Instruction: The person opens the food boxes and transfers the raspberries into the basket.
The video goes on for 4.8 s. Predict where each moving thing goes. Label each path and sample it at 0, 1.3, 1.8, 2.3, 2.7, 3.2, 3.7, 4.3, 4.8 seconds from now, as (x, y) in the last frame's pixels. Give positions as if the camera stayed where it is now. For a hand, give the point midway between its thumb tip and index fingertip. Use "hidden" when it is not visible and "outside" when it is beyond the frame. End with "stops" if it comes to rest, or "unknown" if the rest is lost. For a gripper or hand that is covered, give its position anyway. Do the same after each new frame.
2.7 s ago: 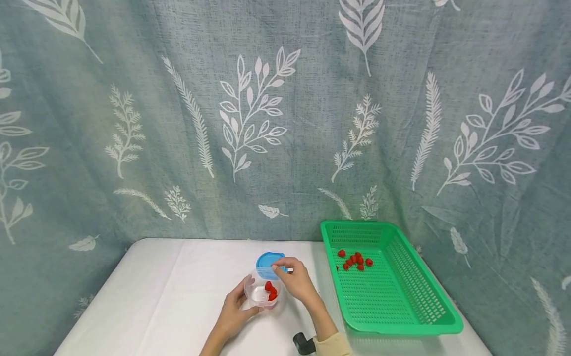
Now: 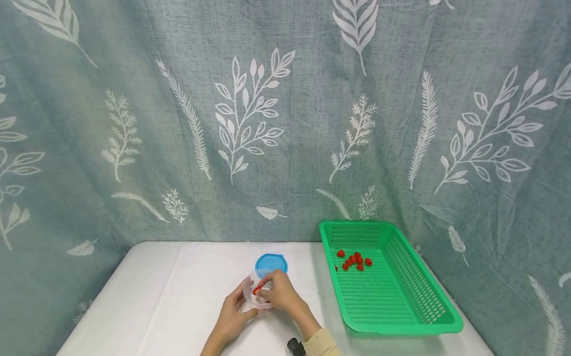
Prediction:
pair of red raspberries: (257, 291) (270, 270) (270, 277) (283, 273) (314, 246) (341, 229) (342, 231) (339, 242) (342, 248)
right hand: (266, 287) (277, 267) (278, 273) (290, 271) (320, 246) (348, 227) (349, 227) (346, 239) (348, 245)

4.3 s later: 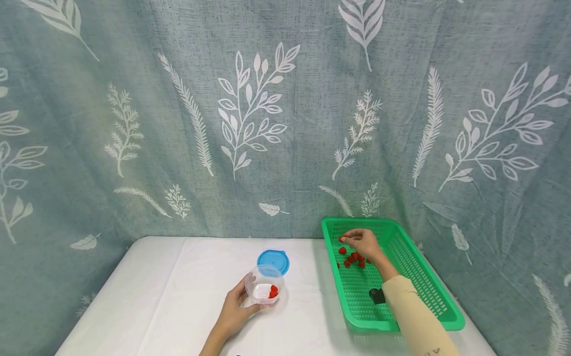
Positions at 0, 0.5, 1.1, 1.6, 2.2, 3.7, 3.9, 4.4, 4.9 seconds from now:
pair of red raspberries: (342, 239) (345, 245) (343, 265) stops
right hand: (348, 236) (350, 242) (335, 220) (291, 258) (273, 279) (280, 284) (278, 285) (276, 286) (274, 286)

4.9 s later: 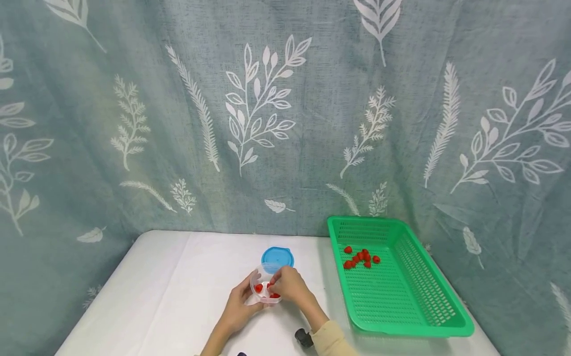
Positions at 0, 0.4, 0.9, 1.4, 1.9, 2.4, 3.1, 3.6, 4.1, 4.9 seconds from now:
red raspberry: (269, 286) (269, 282) (274, 268) (275, 268) (282, 269) (302, 256) (347, 224) (351, 232) (349, 249) (349, 249)
right hand: (278, 284) (277, 281) (280, 267) (282, 267) (286, 268) (306, 255) (350, 224) (353, 230) (352, 236) (312, 242)

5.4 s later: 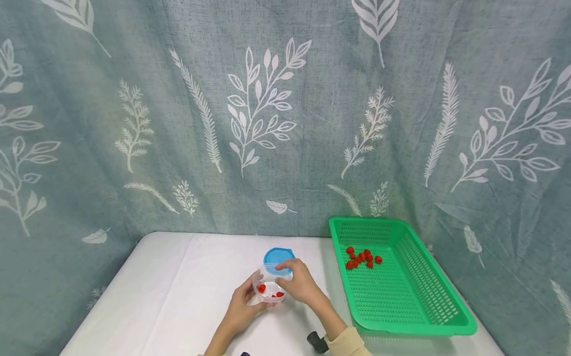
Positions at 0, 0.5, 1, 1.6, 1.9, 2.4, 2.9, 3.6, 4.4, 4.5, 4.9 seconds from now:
red raspberry: (261, 289) (261, 289) (263, 285) (261, 286) (264, 287) (264, 270) (277, 260) (314, 237) (356, 232) (354, 236) (351, 239)
right hand: (284, 272) (271, 280) (274, 283) (271, 284) (273, 286) (270, 271) (283, 260) (319, 236) (358, 231) (356, 235) (353, 240)

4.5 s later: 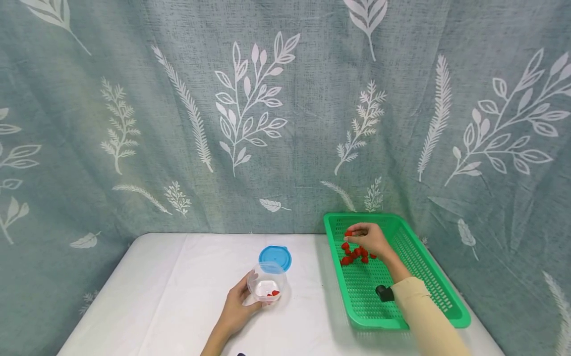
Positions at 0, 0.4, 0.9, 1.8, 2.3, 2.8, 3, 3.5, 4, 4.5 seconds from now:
red raspberry: (349, 233) (345, 237) (341, 258) stops
right hand: (351, 232) (348, 237) (345, 228) (286, 255) (272, 270) (270, 287) stops

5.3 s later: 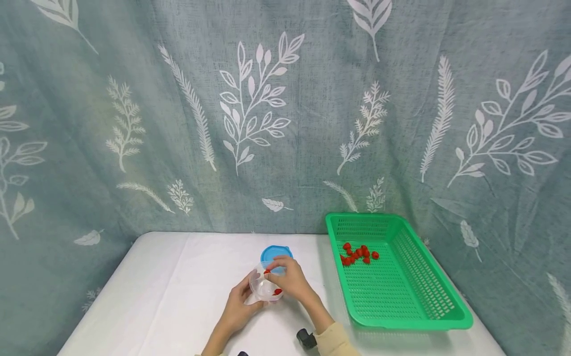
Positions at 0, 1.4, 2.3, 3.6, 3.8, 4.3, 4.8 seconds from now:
red raspberry: (268, 271) (347, 232) (371, 235) (363, 247) stops
right hand: (274, 270) (349, 233) (372, 232) (314, 237) (291, 259) (274, 279) (279, 287)

